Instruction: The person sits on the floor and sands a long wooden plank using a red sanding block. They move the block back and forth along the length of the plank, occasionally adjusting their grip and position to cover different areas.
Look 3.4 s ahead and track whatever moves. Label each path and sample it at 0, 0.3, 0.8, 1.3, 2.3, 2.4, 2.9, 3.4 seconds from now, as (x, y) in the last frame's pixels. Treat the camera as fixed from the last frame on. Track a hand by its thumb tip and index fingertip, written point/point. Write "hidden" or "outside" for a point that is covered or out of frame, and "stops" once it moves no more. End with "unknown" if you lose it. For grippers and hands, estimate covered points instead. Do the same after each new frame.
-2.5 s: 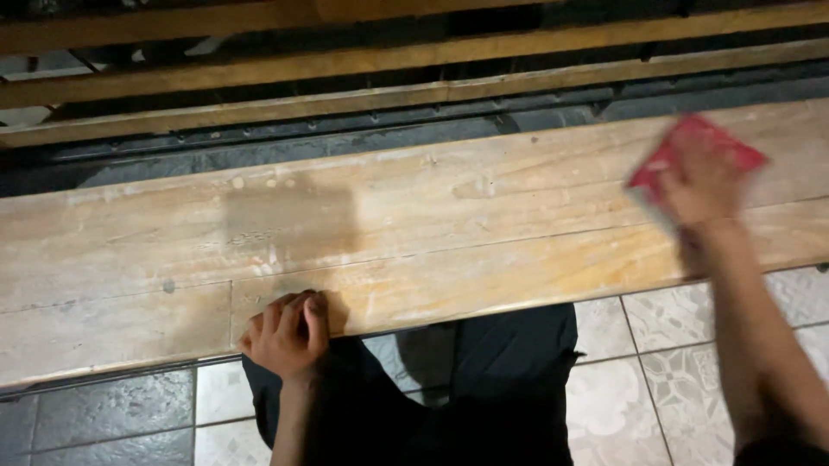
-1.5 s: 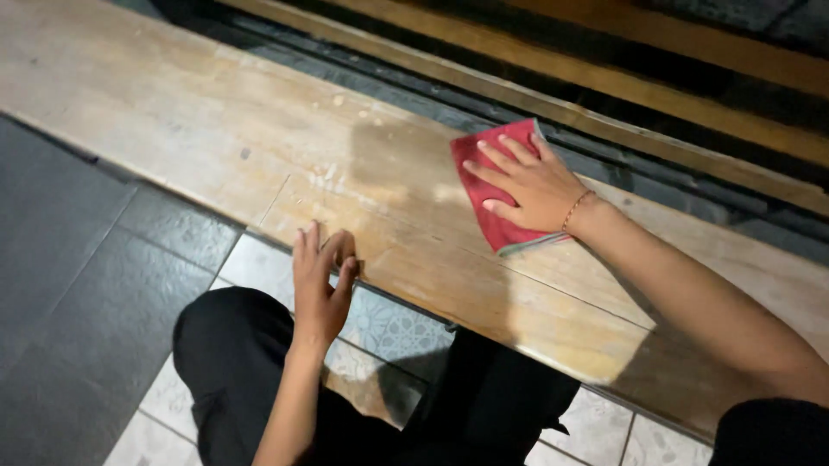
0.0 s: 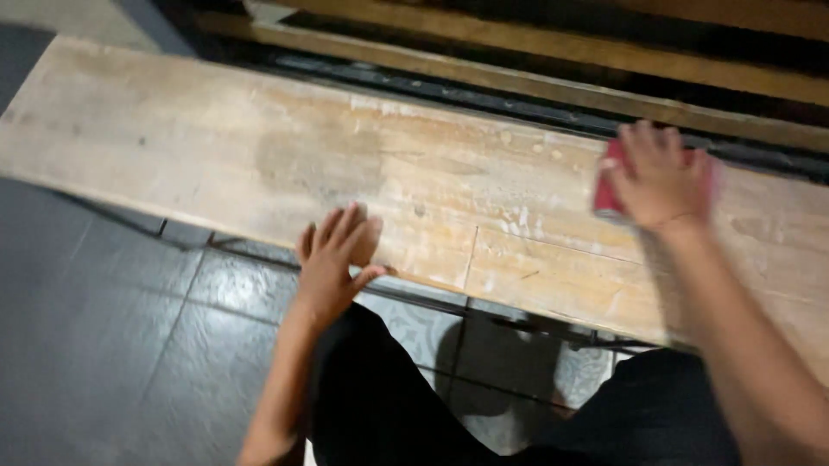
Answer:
folded red cloth: (654, 183) (484, 238) (398, 195) (503, 231) (483, 250) (543, 243) (449, 271) (439, 247)
left hand: (387, 269)/(372, 218) (393, 279)/(378, 222) (384, 289)/(354, 227) (378, 287)/(356, 223) (359, 267)/(353, 197) (352, 267)/(347, 200) (370, 272)/(354, 206) (348, 300)/(328, 257)
right hand: (595, 168)/(612, 126) (447, 256)/(440, 208) (367, 206)/(371, 162) (465, 228)/(480, 189) (457, 300)/(444, 236) (511, 282)/(511, 218) (433, 310)/(392, 266) (422, 288)/(387, 248)

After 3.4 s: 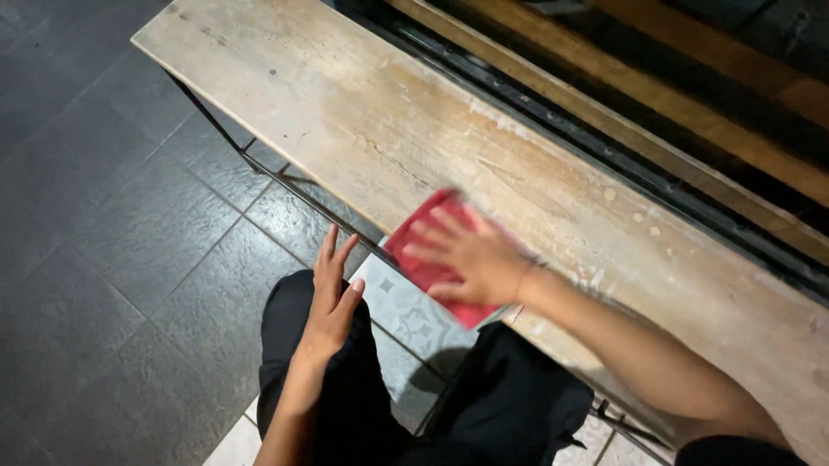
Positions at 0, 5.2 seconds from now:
folded red cloth: (456, 258) (444, 129)
left hand: (360, 279)/(355, 236) (481, 152)/(492, 117)
right hand: (430, 289)/(409, 244) (622, 302)/(627, 318)

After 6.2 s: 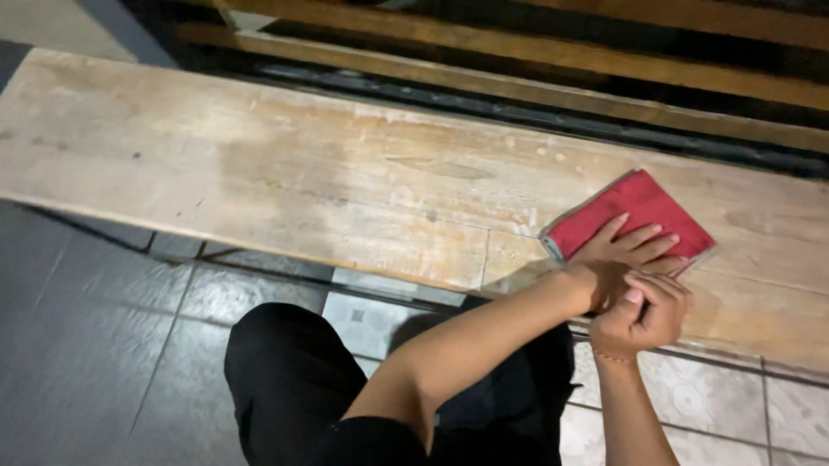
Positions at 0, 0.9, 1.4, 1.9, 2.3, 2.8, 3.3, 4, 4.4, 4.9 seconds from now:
folded red cloth: (628, 229) (329, 175) (239, 164) (80, 116) (162, 165) (33, 138) (361, 181) (452, 148) (441, 182) (55, 108)
left hand: (641, 293)/(676, 255) (372, 207)/(368, 165) (284, 170)/(274, 128) (103, 111)/(60, 95) (175, 151)/(114, 147) (67, 109)/(5, 109) (403, 216)/(423, 164) (477, 181)/(490, 154) (459, 214)/(485, 181) (101, 76)/(62, 64)

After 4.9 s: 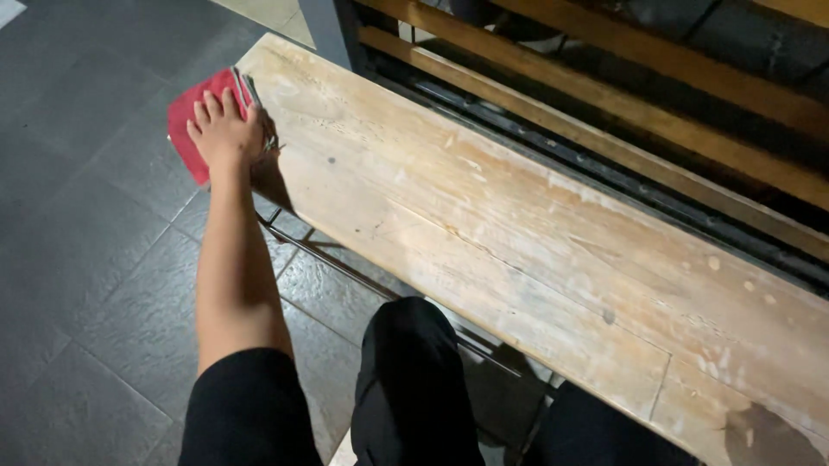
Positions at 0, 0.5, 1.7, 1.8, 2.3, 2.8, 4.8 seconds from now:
folded red cloth: (214, 124) (269, 75) (696, 340) (613, 273) (672, 324) (374, 234) (270, 168)
left hand: (256, 103)/(227, 88) (313, 52)/(297, 48) (716, 397)/(746, 370) (649, 320)/(664, 284) (700, 359)/(726, 330) (430, 253)/(409, 207) (279, 162)/(243, 154)

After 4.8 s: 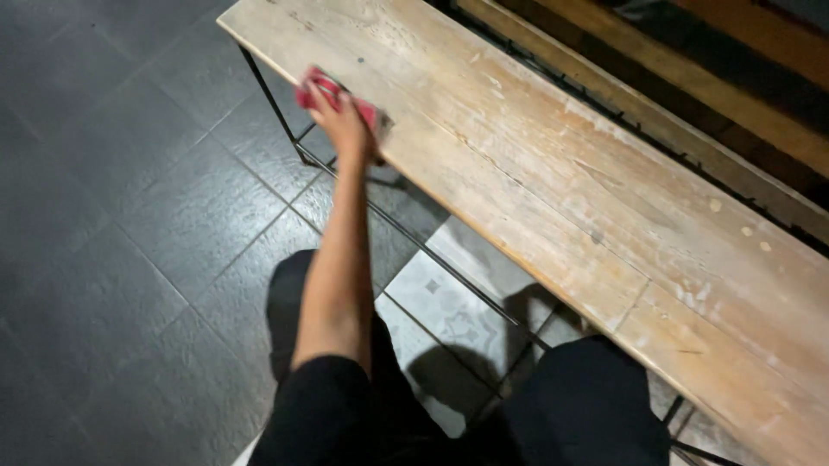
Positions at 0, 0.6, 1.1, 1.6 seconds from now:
folded red cloth: (338, 105) (260, 47) (371, 10) (575, 178)
left hand: (349, 99)/(314, 85) (295, 21)/(269, 7) (424, 17)/(412, 3) (583, 235)/(622, 229)

